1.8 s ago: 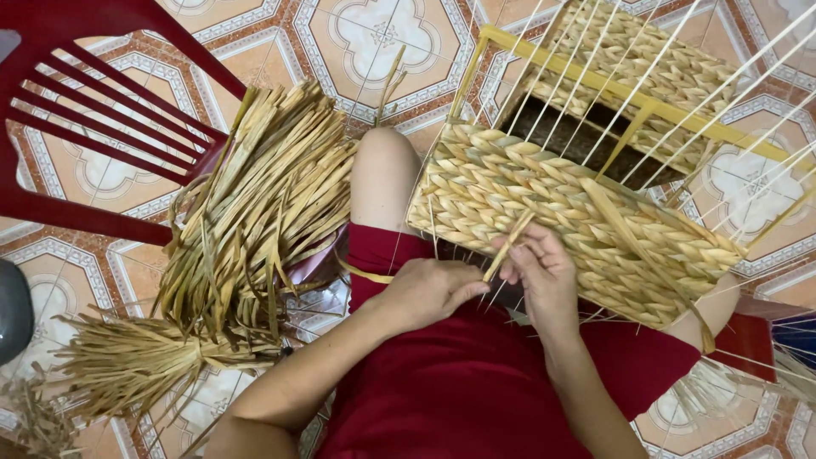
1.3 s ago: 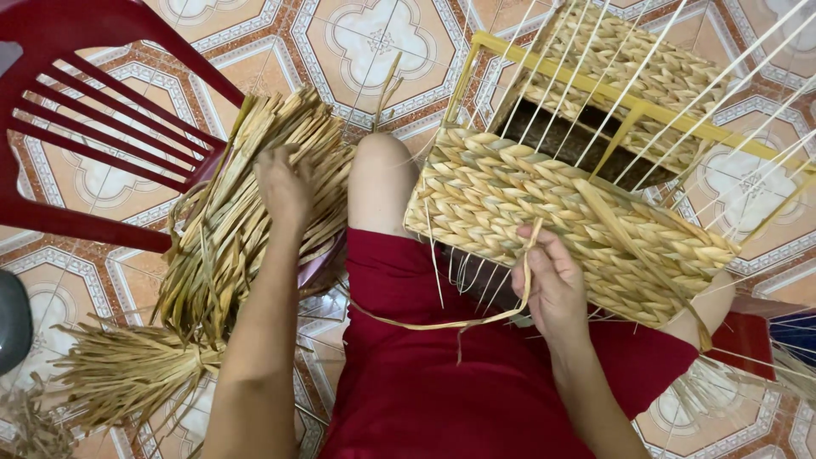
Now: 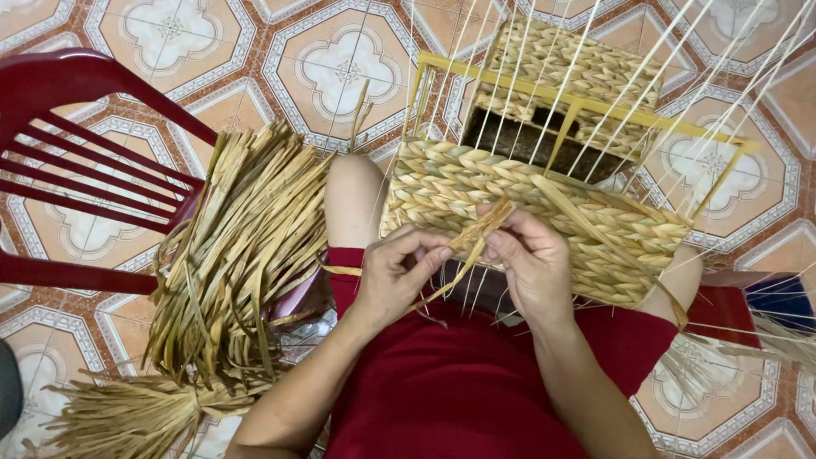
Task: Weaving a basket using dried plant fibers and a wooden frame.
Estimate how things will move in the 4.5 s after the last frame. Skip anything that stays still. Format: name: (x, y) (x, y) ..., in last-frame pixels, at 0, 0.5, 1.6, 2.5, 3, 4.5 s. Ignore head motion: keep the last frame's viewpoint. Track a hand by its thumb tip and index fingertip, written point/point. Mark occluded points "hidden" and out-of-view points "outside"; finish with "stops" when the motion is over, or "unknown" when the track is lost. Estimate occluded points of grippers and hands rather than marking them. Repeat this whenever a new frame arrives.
partly woven basket on yellow frame: (538, 207) (538, 207) (530, 217) (531, 212) (535, 208) (535, 176)
long dried fiber strip: (462, 268) (602, 276) (624, 294) (621, 293) (623, 291) hidden
long dried fiber strip: (469, 235) (627, 272) (639, 275) (640, 272) (642, 273) hidden
left hand: (448, 254)/(448, 244) (443, 302)/(449, 293) (386, 210)/(380, 185) (318, 301)/(311, 282) (294, 205)/(287, 204) (481, 145)/(489, 137)
right hand: (491, 237)/(488, 207) (801, 259)/(789, 265) (677, 237)/(676, 230) (679, 242)/(676, 242) (688, 244)/(684, 243) outside

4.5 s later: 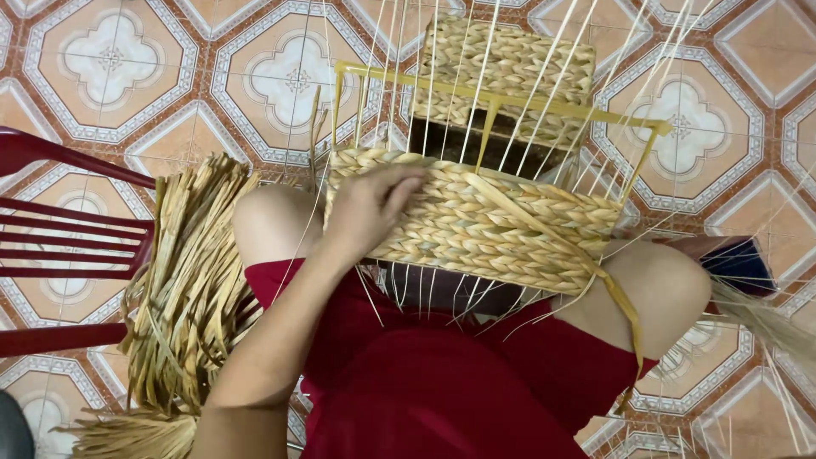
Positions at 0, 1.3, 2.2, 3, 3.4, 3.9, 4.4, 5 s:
dried fiber weaving strands: (529, 219) (492, 197) (587, 143) (541, 181) (526, 189) (545, 185) (559, 203) (546, 208)
left hand: (414, 181)/(422, 169) (469, 155)/(468, 170) (492, 177)/(488, 174) (496, 179)/(511, 174) (504, 156)/(504, 156) (523, 193)/(515, 191) (510, 181)/(507, 179) (519, 186)/(525, 183)
right hand: (760, 231)/(751, 218) (482, 168)/(485, 163) (529, 193)/(522, 181) (591, 189)/(596, 161) (537, 219)/(563, 172) (569, 186)/(566, 166) (537, 165)/(535, 159) (579, 191)/(589, 172)

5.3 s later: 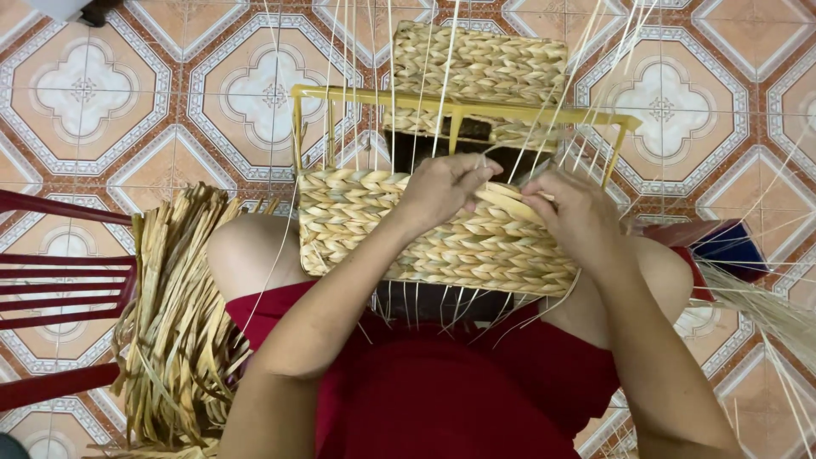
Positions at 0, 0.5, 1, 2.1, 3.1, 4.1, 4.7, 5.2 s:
dried fiber weaving strands: (510, 201) (518, 197) (541, 180) (548, 193) (540, 200) (558, 185) (545, 201) (554, 210)
left hand: (490, 173)/(494, 170) (494, 194)/(505, 176) (500, 187)/(494, 183) (506, 190)/(511, 184) (527, 203)/(528, 194) (527, 183)/(522, 177) (516, 170)/(514, 160) (539, 188)/(538, 183)
right hand: (522, 203)/(530, 194) (531, 230)/(533, 218) (518, 166)/(522, 155) (669, 185)/(675, 159) (550, 210)/(554, 197) (597, 196)/(584, 192) (566, 206)/(570, 195) (579, 206)/(579, 191)

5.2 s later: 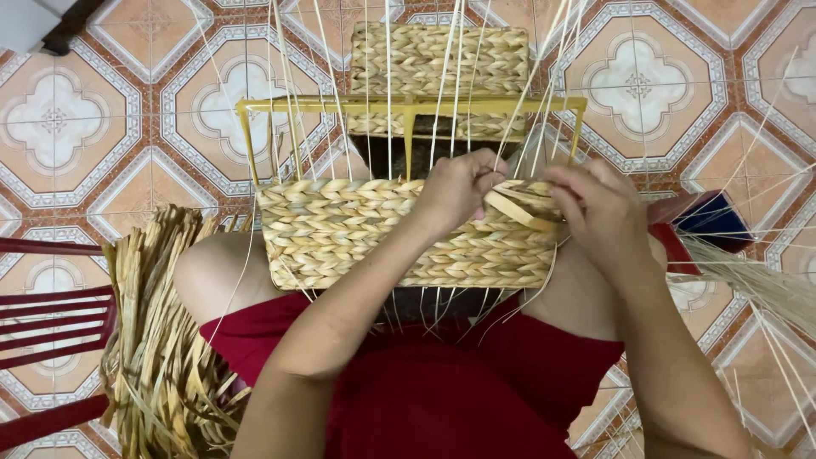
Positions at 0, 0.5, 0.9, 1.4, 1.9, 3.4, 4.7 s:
dried fiber weaving strands: (523, 201) (531, 190) (520, 190) (541, 165) (591, 147) (566, 188) (565, 172)
left hand: (506, 180)/(505, 175) (504, 173)/(503, 174) (501, 170)/(502, 167) (514, 177)/(501, 182) (506, 174)/(508, 174) (532, 189)/(535, 178) (528, 179)/(534, 174)
right hand: (546, 195)/(545, 180) (590, 169)/(591, 165) (543, 218)/(552, 195) (574, 157)/(573, 153) (631, 127)/(624, 131) (586, 191)/(586, 177) (588, 181)/(587, 161)

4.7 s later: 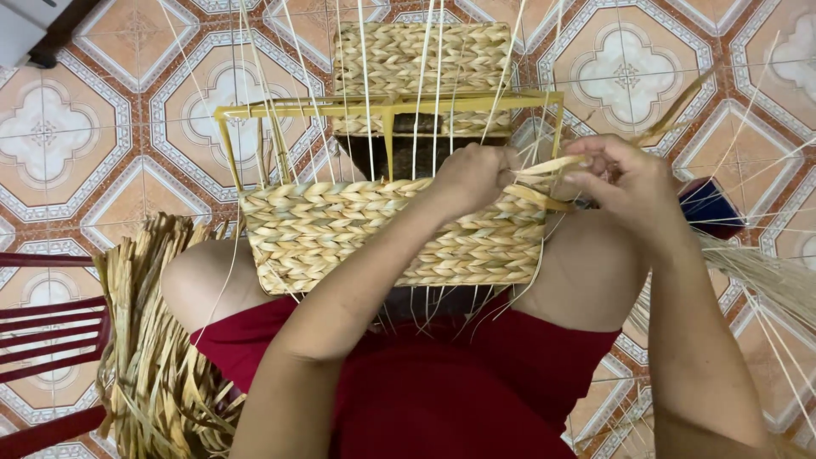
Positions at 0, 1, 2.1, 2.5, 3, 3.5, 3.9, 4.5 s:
dried fiber weaving strands: (546, 170) (567, 185) (558, 193) (558, 193) (592, 171) (569, 126) (564, 201) (575, 200)
left hand: (511, 178)/(516, 173) (533, 190)/(527, 176) (535, 176)/(540, 168) (512, 162)/(508, 152) (550, 188)/(545, 171) (539, 183)/(531, 175) (538, 177)/(535, 177) (417, 203)/(430, 191)
right hand: (566, 178)/(565, 158) (585, 183)/(590, 171) (586, 185)/(584, 170) (578, 195)/(582, 184) (623, 160)/(628, 152) (544, 151)/(556, 141) (545, 156)/(546, 129) (663, 211)/(653, 203)

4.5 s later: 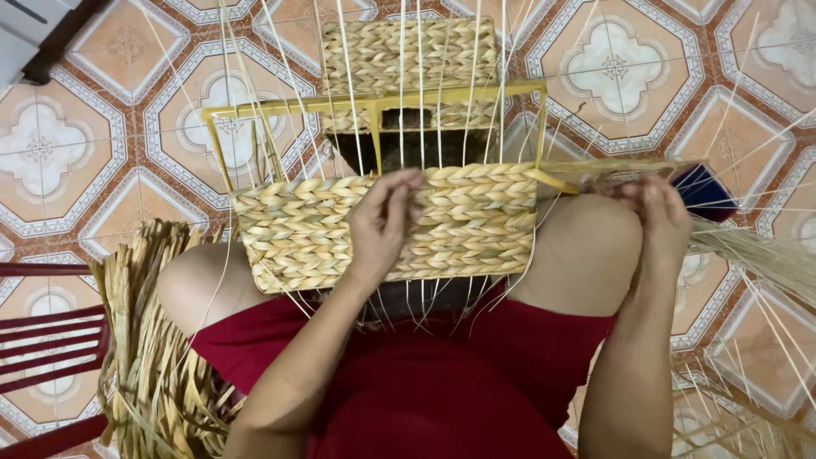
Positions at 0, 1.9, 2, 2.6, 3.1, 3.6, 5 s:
thin pale string: hidden hidden hidden (506, 341) (476, 332) (479, 328) (589, 175)
left hand: (408, 190)/(420, 177) (470, 346)/(484, 322) (509, 364)/(526, 317) (430, 270)/(452, 251) (463, 317)/(479, 302) (476, 292)/(488, 290) (470, 198)/(480, 184)

